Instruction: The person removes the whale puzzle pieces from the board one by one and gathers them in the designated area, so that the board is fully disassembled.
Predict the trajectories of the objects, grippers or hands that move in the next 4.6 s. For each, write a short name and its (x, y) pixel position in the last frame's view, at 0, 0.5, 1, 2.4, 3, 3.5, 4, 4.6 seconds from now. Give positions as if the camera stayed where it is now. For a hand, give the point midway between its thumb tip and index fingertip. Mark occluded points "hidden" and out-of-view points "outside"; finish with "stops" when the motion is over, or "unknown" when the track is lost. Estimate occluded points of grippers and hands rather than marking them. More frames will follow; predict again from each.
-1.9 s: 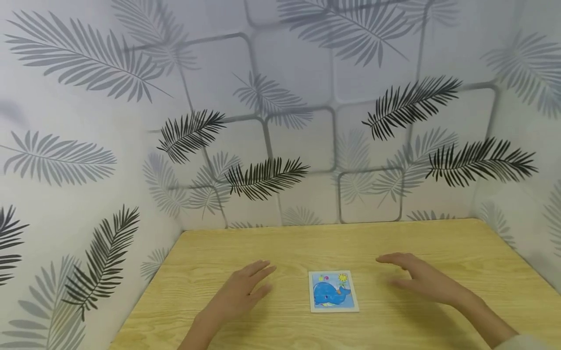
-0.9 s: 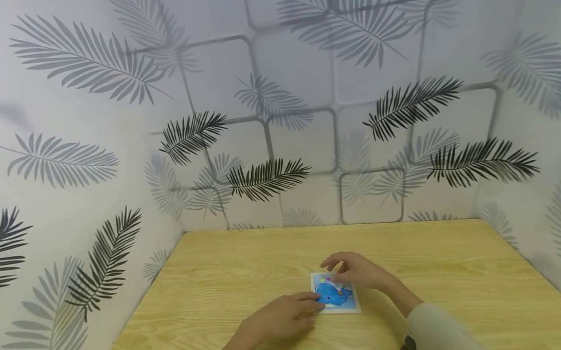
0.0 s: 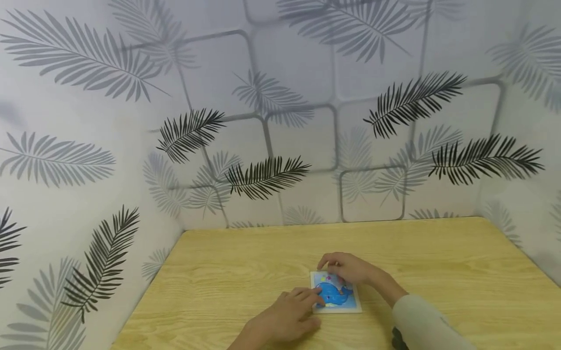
light blue corner puzzle piece: (321, 279) (321, 280) (321, 279) (322, 279) (326, 273) (371, 273) (379, 277) (381, 278)
right hand: (322, 261) (318, 266) (319, 265) (318, 267) (322, 261) (360, 257) (368, 262) (359, 253)

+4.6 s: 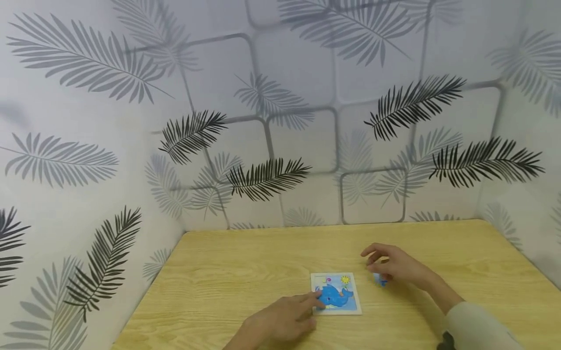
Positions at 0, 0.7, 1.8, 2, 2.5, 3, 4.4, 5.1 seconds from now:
puzzle piece with pink spot: (333, 281) (333, 281) (335, 279) (334, 278) (347, 269) (404, 275) (411, 278) (411, 278)
right hand: (359, 254) (328, 270) (329, 270) (328, 269) (343, 257) (393, 260) (341, 267) (339, 273)

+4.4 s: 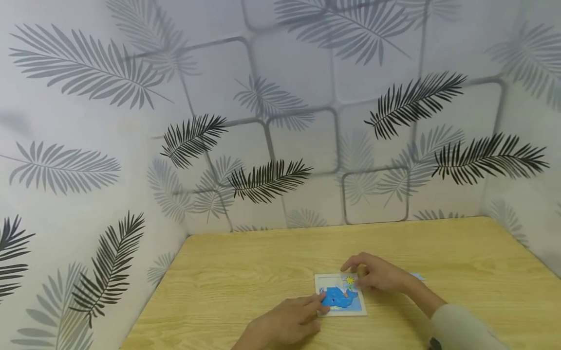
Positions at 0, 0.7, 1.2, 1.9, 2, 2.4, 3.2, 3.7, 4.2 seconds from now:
puzzle piece with yellow star: (350, 281) (350, 280) (349, 282) (348, 280) (347, 280) (350, 276) (421, 264) (437, 278) (439, 279)
right hand: (344, 268) (342, 274) (343, 275) (341, 273) (342, 273) (342, 269) (409, 254) (424, 267) (411, 259)

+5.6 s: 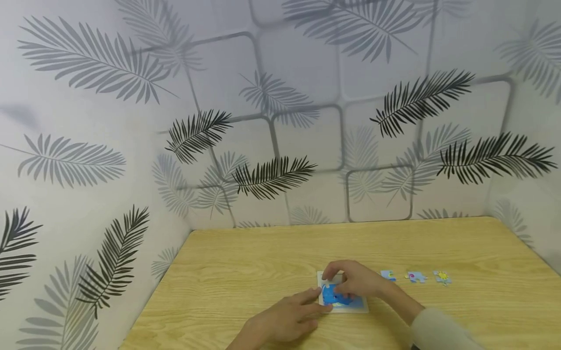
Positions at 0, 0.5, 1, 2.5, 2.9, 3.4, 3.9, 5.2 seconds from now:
blue whale head puzzle piece: (329, 291) (328, 289) (328, 290) (394, 292) stops
blue whale body puzzle piece: (340, 295) (340, 295) (340, 295) (340, 295) (340, 295) (340, 295) (340, 290) (350, 285)
right hand: (326, 277) (324, 278) (325, 276) (380, 279) (379, 282) (365, 270) (335, 276) (343, 272)

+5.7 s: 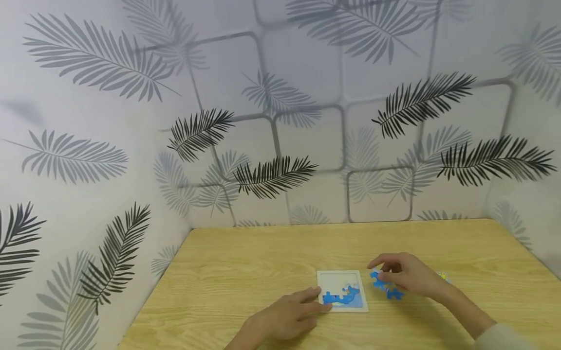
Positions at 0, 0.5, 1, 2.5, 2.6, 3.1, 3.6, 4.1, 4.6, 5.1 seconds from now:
blue whale body puzzle piece: (380, 280) (416, 290) (423, 297) stops
whale tail puzzle piece: (354, 290) (354, 290) (354, 290) (353, 289) (354, 289) (356, 284) (394, 279) (442, 293) (446, 296) (447, 297)
right hand: (367, 264) (403, 275) (409, 282) (347, 280) (345, 279) (352, 273) (386, 265) (427, 280) (431, 283) (377, 276)

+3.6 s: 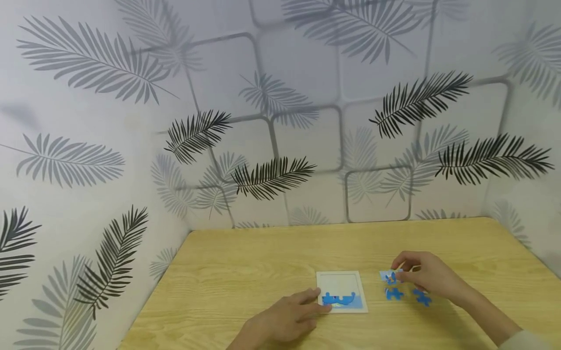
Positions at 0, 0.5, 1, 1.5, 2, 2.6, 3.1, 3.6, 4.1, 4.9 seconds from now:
whale tail puzzle piece: (393, 279) (441, 293) (445, 296) stops
whale chin corner puzzle piece: (330, 300) (330, 300) (330, 300) (330, 300) (330, 300) (328, 299) (329, 298) (326, 298) (357, 292) (400, 310)
right hand: (385, 265) (426, 280) (430, 282) (376, 277) (333, 285) (323, 287) (324, 284) (322, 281) (350, 275) (387, 295)

